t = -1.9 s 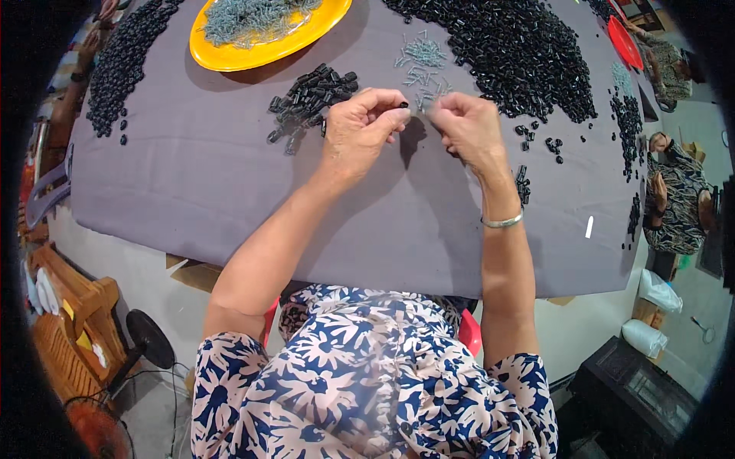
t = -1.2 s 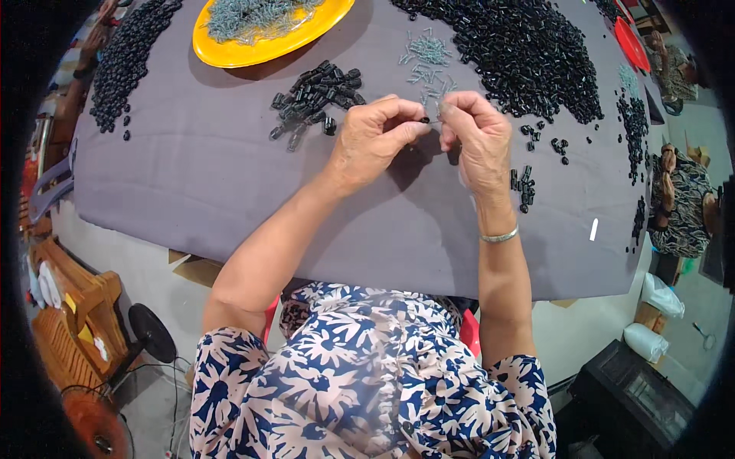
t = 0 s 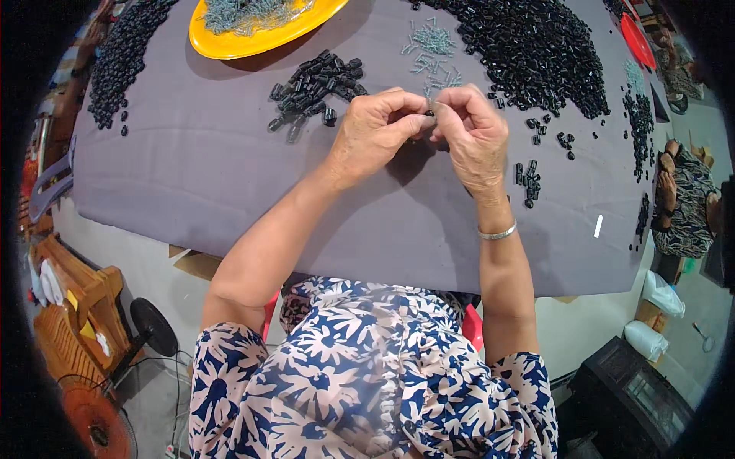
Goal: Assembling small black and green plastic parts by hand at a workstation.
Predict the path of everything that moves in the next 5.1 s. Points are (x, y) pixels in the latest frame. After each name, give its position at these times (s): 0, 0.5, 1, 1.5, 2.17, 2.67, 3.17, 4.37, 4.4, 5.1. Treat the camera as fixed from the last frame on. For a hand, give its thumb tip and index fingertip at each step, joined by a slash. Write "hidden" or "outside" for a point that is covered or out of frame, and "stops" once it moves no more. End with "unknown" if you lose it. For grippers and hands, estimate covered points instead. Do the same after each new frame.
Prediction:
small black plastic cap: (428, 112) (428, 114) (430, 110) (425, 119) (441, 132) (441, 128) (441, 127) hidden hidden hidden
small green plastic pin: (434, 114) (432, 113) (435, 109) (431, 118) (447, 131) (446, 128) hidden hidden hidden hidden
small black plastic shell: hidden hidden hidden (524, 207) (489, 151) (452, 126) (446, 126) hidden hidden hidden
left hand: (424, 121)/(430, 115) (427, 118)/(430, 121) (426, 118)/(427, 112) (422, 125)/(425, 120) (434, 137)/(437, 128) (431, 134)/(438, 123) (428, 135)/(439, 124) (427, 149)/(449, 103) (427, 149)/(450, 103) (399, 124)/(410, 111)
right hand: (436, 105)/(435, 106) (434, 109)/(432, 111) (499, 90)/(494, 86) (528, 212)/(527, 209) (495, 159)/(491, 156) (460, 122)/(459, 114) (451, 127)/(452, 120) (437, 142)/(447, 147) (437, 142)/(447, 147) (540, 140)/(530, 144)

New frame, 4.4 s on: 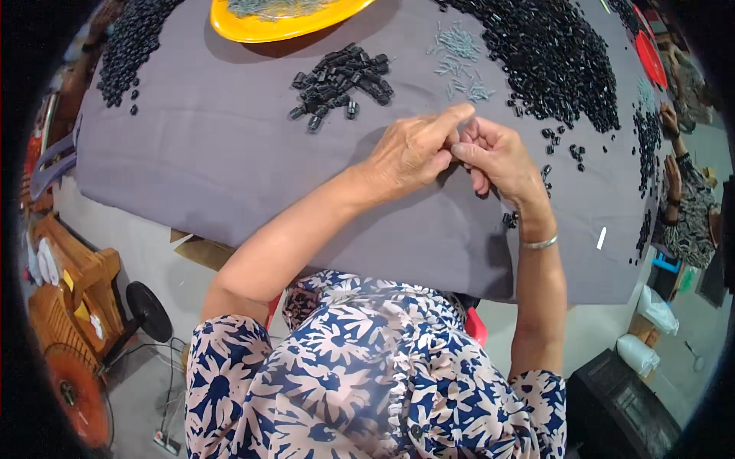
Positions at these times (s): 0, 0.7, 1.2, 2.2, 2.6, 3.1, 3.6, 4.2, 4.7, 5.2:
small black plastic cap: hidden hidden hidden hidden hidden hidden (539, 147) (540, 142) (441, 99) (428, 88)
left hand: (444, 151)/(471, 109) (418, 125)/(431, 113) (413, 113)/(420, 101) (418, 110)/(421, 104) (421, 110)/(422, 104) (422, 111)/(422, 106) (422, 109)/(423, 103) (442, 134)/(448, 123) (437, 106)/(440, 98) (426, 93)/(433, 88)
right hand: (454, 146)/(463, 151) (554, 152)/(544, 154) (559, 211)/(556, 208) (575, 184)/(574, 178) (546, 127)/(552, 121) (569, 162)/(567, 159) (544, 149)/(544, 143) (541, 147)/(541, 150) (456, 109)/(447, 104) (463, 118)/(466, 110)

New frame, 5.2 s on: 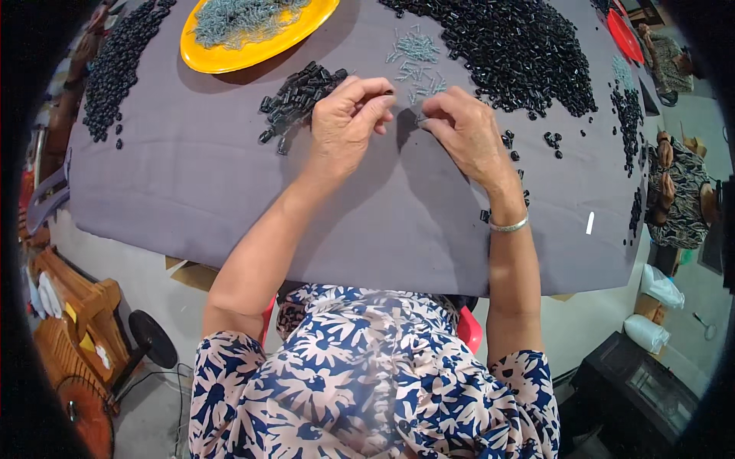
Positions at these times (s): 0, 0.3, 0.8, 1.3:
small black plastic cap: (389, 93) (400, 104) (415, 119) (417, 121)
left hand: (388, 98)/(394, 93) (398, 111)/(405, 103) (411, 127)/(414, 121) (411, 129)/(414, 122)

